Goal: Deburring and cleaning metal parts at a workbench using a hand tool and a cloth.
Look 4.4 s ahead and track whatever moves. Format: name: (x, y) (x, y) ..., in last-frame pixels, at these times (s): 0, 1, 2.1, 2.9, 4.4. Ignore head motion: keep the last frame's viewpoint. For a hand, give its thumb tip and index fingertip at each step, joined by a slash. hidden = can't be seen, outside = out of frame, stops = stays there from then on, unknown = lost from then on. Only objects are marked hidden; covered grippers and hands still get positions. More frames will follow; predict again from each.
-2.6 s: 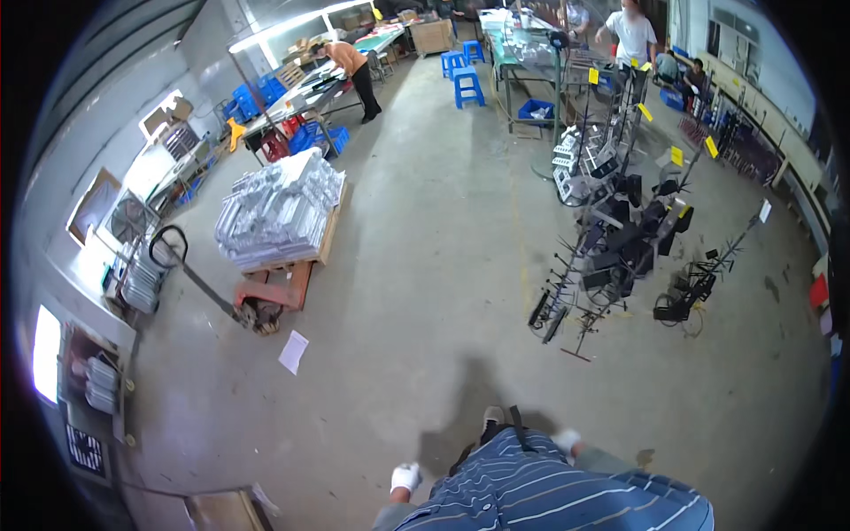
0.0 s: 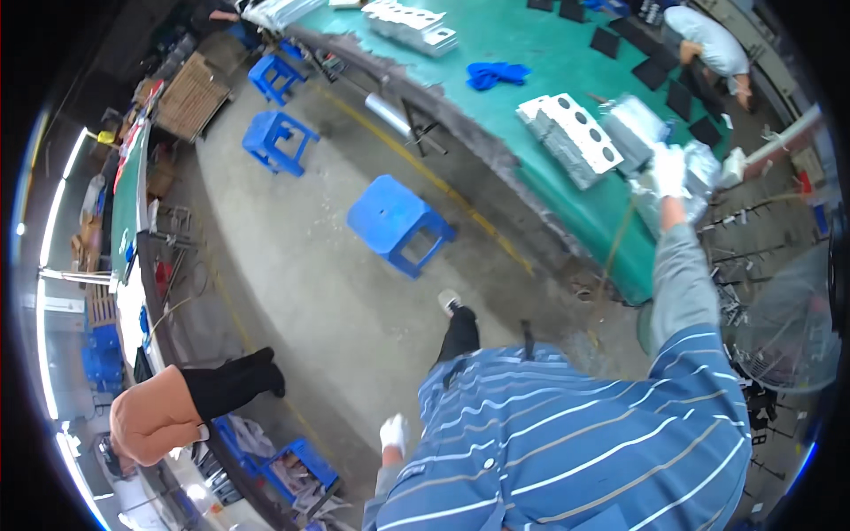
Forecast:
blue-handled deburring tool: hidden (698, 215) (481, 233) (491, 212) (363, 185)
aluminium block with round hole: (535, 109) (535, 109) (535, 109) (535, 109) (349, 191)
blue plastic stool: (398, 224) (400, 229) (417, 237) (456, 153) hidden
left hand: (404, 416)/(406, 420) (420, 149)/(417, 161) (399, 219)/(399, 202) (503, 133)/(517, 109) (336, 189)/(357, 185)
right hand: (653, 161)/(662, 152) (691, 192)/(697, 196) (470, 237)/(473, 241) (482, 222)/(490, 224) (369, 189)/(381, 184)

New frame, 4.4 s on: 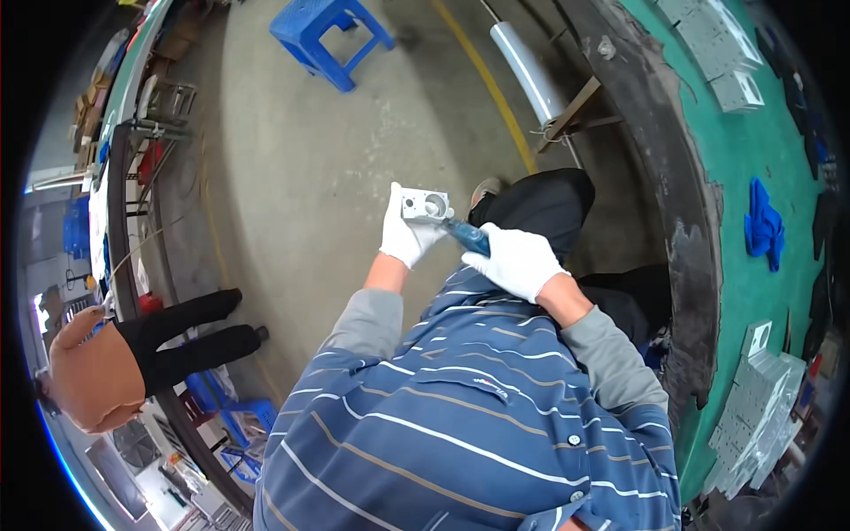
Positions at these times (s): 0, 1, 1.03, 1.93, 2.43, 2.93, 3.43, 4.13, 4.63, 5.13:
blue-handled deburring tool: (465, 234) (459, 229) (464, 226) (481, 217) (489, 211) (474, 214) (470, 222) (467, 218) (479, 213) (474, 225)
left hand: (399, 182)/(440, 190) (406, 195)/(447, 203) (405, 195)/(446, 203) (414, 184)/(454, 199) (408, 174)/(449, 183) (402, 186)/(447, 193) (397, 183)/(443, 193) (398, 187)/(445, 196) (395, 191)/(439, 197) (389, 190)/(436, 195)
right hand: (476, 257)/(497, 246) (470, 247)/(484, 242) (471, 245)/(484, 241) (487, 243)/(495, 236) (498, 233)/(510, 232) (485, 231)/(498, 230) (481, 242)/(495, 241) (475, 240)/(487, 229) (487, 230)/(498, 228) (482, 241)/(493, 239)

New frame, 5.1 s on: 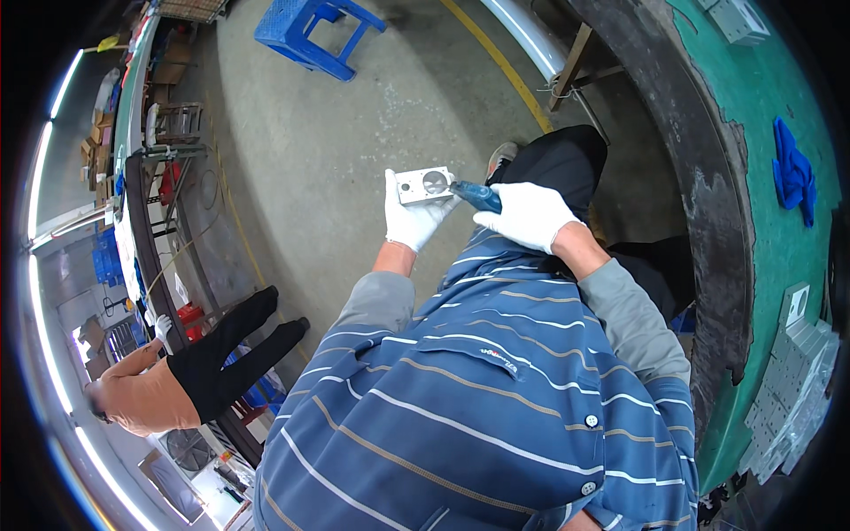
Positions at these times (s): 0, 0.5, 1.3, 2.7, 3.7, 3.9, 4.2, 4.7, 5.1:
blue-handled deburring tool: (474, 195) (485, 197) (489, 180) (469, 198) (467, 198) (468, 201) stops
left hand: (389, 172)/(439, 169) (383, 171)/(432, 165) (385, 173)/(435, 169) (387, 182)/(428, 165) (385, 178)/(425, 161) stops
right hand: (483, 211)/(499, 207) (494, 217)/(512, 213) (496, 200)/(513, 197) (480, 215)/(496, 211) (479, 216)/(494, 211) (481, 217)/(495, 212) (481, 218)/(496, 214) (484, 217)/(498, 209) (491, 218)/(506, 211)

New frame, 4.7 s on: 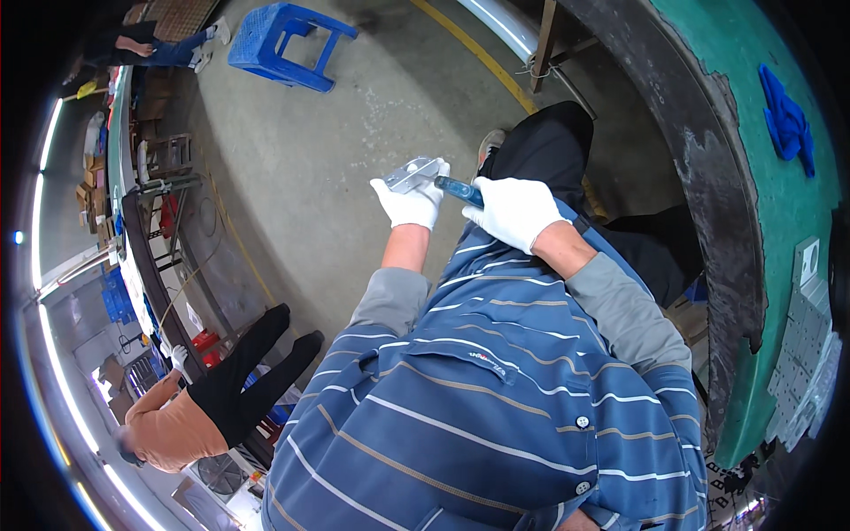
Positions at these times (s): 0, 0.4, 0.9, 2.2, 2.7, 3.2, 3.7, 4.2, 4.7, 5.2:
blue-handled deburring tool: (458, 190) (461, 196) (484, 189) (467, 190) (468, 193) (478, 181) (480, 178) (477, 187) (471, 186) (457, 192)
aluminium block with round hole: (412, 175) (411, 174) (403, 165) (428, 188) (432, 188) (428, 185) (436, 184) (429, 180) (437, 177) (423, 186)
left hand: (375, 181)/(413, 159) (373, 178)/(411, 157) (374, 159)/(405, 151) (441, 196)/(439, 204) (442, 197)/(436, 205) (436, 193)/(434, 196) (445, 195)/(448, 196) (439, 188)/(434, 180) (442, 189)/(445, 174) (433, 189)/(428, 181)
right hand: (473, 210)/(488, 199) (480, 209)/(496, 200) (498, 209)/(513, 205) (483, 207)/(501, 204) (484, 210)/(502, 208) (489, 202)/(512, 207) (489, 196)/(511, 200) (486, 203)/(503, 201) (481, 207)/(504, 206) (476, 212)/(491, 208)

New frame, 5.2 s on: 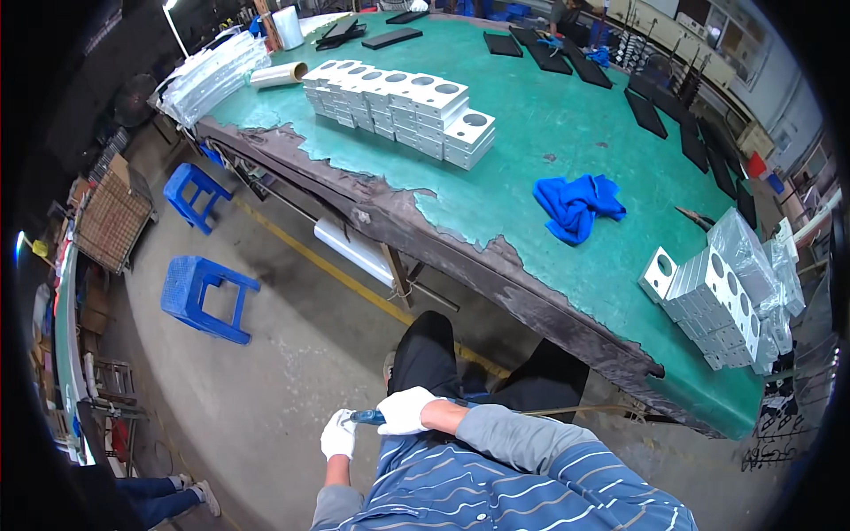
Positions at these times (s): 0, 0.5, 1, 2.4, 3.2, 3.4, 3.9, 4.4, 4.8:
blue-handled deburring tool: (365, 417) (358, 437) (373, 383) (466, 370) (470, 366) (462, 372) (452, 375) (440, 372) (437, 360)
aluminium block with round hole: (344, 418) (328, 438) (273, 401) (413, 355) (399, 353) (394, 349) (386, 351) (400, 355) (397, 355)
left hand: (353, 419)/(347, 413) (339, 438)/(331, 431) (258, 419)/(269, 387) (427, 355)/(414, 345) (372, 329)/(396, 332) (372, 329)/(396, 332) (375, 331)/(396, 330) (372, 329)/(404, 330) (366, 331)/(398, 330)
right hand: (384, 427)/(396, 420) (380, 445)/(391, 432) (394, 409)/(403, 389) (474, 384)/(487, 376) (472, 386)/(481, 389) (465, 393)/(473, 393) (454, 395)/(466, 395) (444, 390)/(458, 382) (439, 379)/(453, 373)

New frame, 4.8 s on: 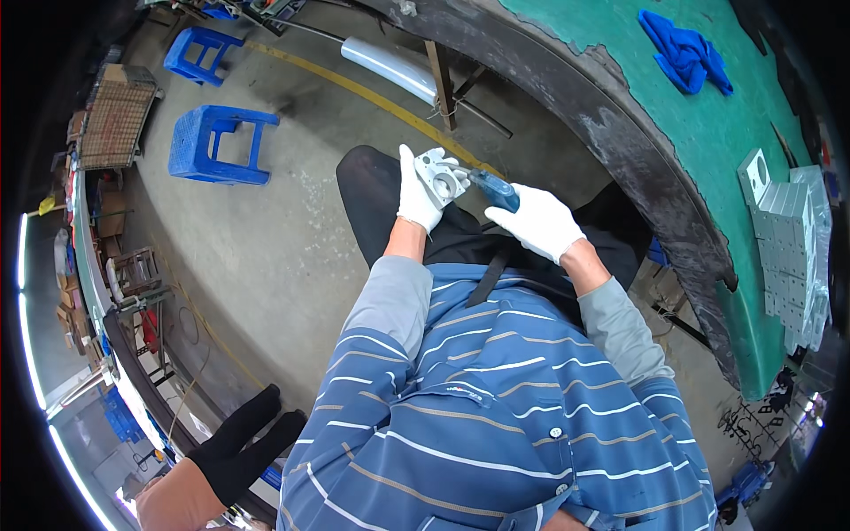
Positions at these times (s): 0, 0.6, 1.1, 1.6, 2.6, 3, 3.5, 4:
blue-handled deburring tool: (491, 187) (473, 178) (477, 172) (483, 178) (480, 193) (482, 192) (484, 208) (497, 194)
left hand: (403, 147)/(444, 149) (412, 149)/(442, 147) (420, 151)/(451, 149) (410, 150)/(441, 151) stops
right hand: (493, 212)/(508, 207) (474, 203)/(492, 192) (479, 196)/(494, 190) (484, 201)/(500, 195) (481, 215)/(499, 206) (483, 217)/(501, 209) (491, 228)/(506, 225) (499, 215)/(514, 213)

